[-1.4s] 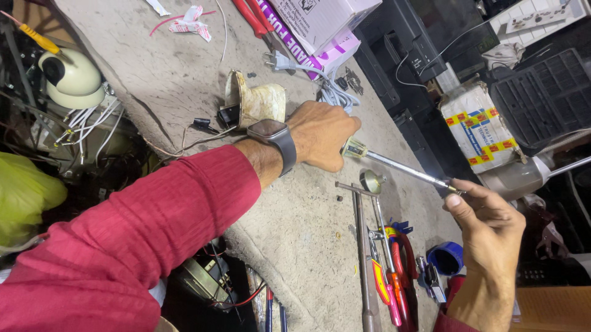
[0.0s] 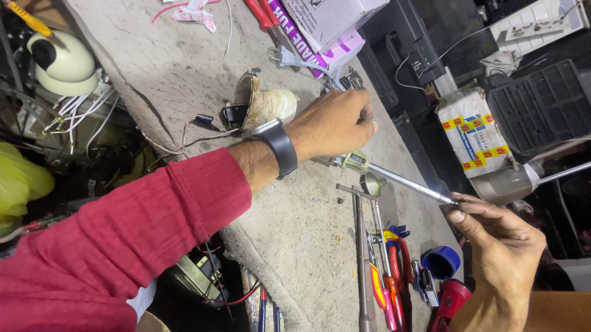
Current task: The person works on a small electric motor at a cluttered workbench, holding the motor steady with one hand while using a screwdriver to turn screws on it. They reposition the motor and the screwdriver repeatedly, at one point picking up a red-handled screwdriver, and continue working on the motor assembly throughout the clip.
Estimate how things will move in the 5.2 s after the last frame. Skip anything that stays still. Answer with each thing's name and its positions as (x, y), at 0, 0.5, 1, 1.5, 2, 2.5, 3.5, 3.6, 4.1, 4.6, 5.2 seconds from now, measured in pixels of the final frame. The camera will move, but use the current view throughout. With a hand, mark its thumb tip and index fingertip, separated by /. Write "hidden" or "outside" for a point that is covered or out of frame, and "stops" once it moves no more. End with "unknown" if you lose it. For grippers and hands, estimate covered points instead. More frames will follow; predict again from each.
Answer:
metal rod with brass-coloured bracket: (395, 178) (394, 177) (395, 178) (396, 178) (399, 176) (405, 179) (408, 165) (408, 164) (426, 169) stops
left hand: (368, 126)/(360, 118) (349, 134)/(343, 128) (356, 140)/(342, 136) (349, 140)/(346, 138) (348, 142)/(359, 137) (349, 136)/(363, 116) (329, 148)/(365, 120) (329, 147)/(365, 116) (345, 161)/(373, 127) stops
right hand: (455, 214)/(463, 205) (454, 213)/(464, 199) (455, 212)/(465, 199) (456, 214)/(465, 199) (460, 210)/(471, 197) (466, 208)/(477, 196) (478, 187)/(484, 181) (479, 189)/(488, 180) (438, 176)/(438, 163) (500, 185)/(487, 170) (492, 182)/(475, 175)

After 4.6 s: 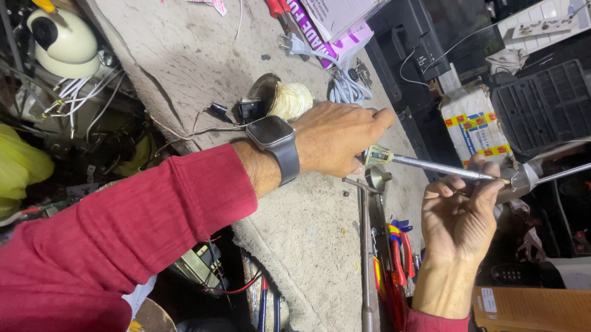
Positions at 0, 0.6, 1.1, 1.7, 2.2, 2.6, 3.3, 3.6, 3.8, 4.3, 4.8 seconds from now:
metal rod with brass-coloured bracket: (430, 166) (430, 164) (427, 174) (426, 176) (426, 176) (424, 179) (424, 178) (424, 177) (423, 180) stops
left hand: (352, 162)/(376, 121) (350, 157)/(378, 118) (352, 164)/(377, 144) (352, 164)/(377, 146) (356, 163)/(374, 150) (351, 160)/(380, 138) (351, 166)/(377, 152) stops
right hand: (507, 182)/(494, 167) (499, 179)/(481, 172) (493, 204)/(513, 183) (506, 199)/(498, 191) (503, 201)/(498, 192) (484, 210)/(494, 196) (505, 195)/(489, 195) (504, 195)/(489, 194) (503, 203)/(491, 197) (508, 196)/(486, 203) (509, 200)/(487, 207)

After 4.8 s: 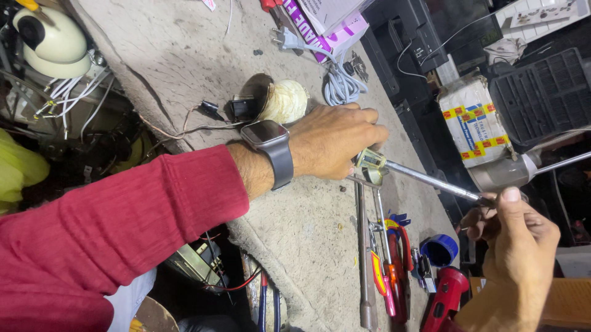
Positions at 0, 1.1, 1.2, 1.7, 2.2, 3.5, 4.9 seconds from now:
right hand: (506, 190)/(485, 198) (501, 185)/(485, 211) (500, 184)/(484, 216) (500, 188)/(479, 205) (498, 204)/(492, 202) (513, 191)/(490, 217) (480, 215)/(493, 189)

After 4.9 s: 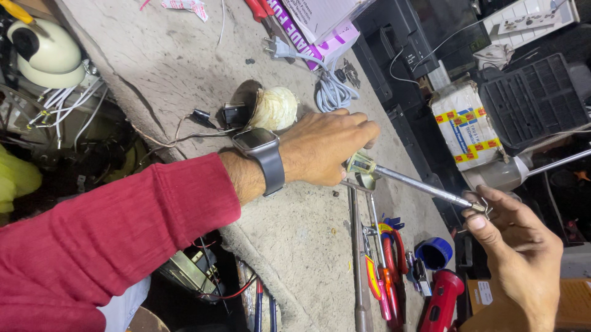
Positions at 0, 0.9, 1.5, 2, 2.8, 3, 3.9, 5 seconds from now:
metal rod with brass-coloured bracket: (412, 184) (365, 214) (362, 209) (369, 212) (366, 221) (366, 219) (368, 215) (373, 214)
left hand: (337, 165)/(365, 141) (325, 169)/(352, 165) (363, 163)/(371, 147) (318, 192)/(348, 172) (318, 198)/(348, 176) (318, 196)/(347, 175) (319, 194)/(347, 166) (342, 178)/(343, 172)
right hand: (471, 217)/(483, 191) (389, 260)/(392, 244) (392, 254)/(401, 240) (400, 258)/(418, 240) (401, 276)/(407, 254) (402, 272)/(407, 254) (408, 263)/(411, 250) (416, 260)/(421, 248)

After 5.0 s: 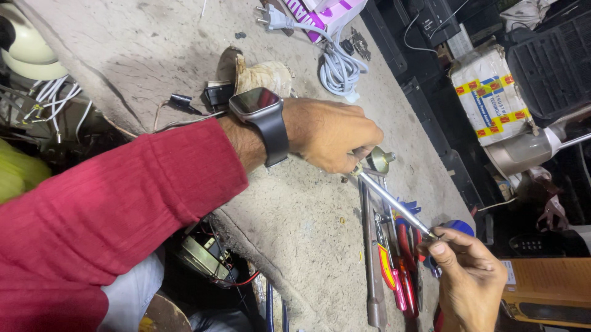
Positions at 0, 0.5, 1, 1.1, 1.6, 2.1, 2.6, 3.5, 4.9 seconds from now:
metal rod with brass-coloured bracket: (387, 197) (392, 193) (391, 189) (391, 187) (389, 186) (388, 187) (386, 184) (380, 184) (380, 186)
stained cream motor housing with wires: (257, 79) (258, 77) (251, 70) (250, 68) (251, 67) (251, 65) (249, 65) (257, 77) (256, 79)
left hand: (351, 160)/(352, 153) (350, 155)/(348, 151) (344, 153)/(346, 147) (344, 151)/(341, 147) (339, 147)/(341, 144) (337, 144)/(340, 140) (344, 151)/(341, 146) (337, 168)/(348, 141) (336, 169)/(355, 147)
right hand: (435, 244)/(440, 232) (445, 237)/(447, 225) (445, 232)/(447, 220) (447, 230)/(446, 218) (446, 225)/(447, 208) (444, 225)/(437, 210) (444, 225)/(437, 212) (432, 224)/(428, 207) (411, 239)/(422, 214)

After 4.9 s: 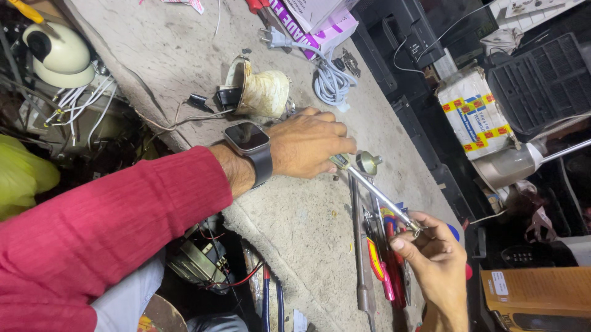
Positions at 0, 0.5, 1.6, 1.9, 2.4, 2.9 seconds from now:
right hand: (400, 240)/(410, 217) (402, 240)/(408, 220) (398, 241)/(400, 223) (406, 236)/(396, 230) (405, 232)/(415, 217) (421, 227)/(410, 225)

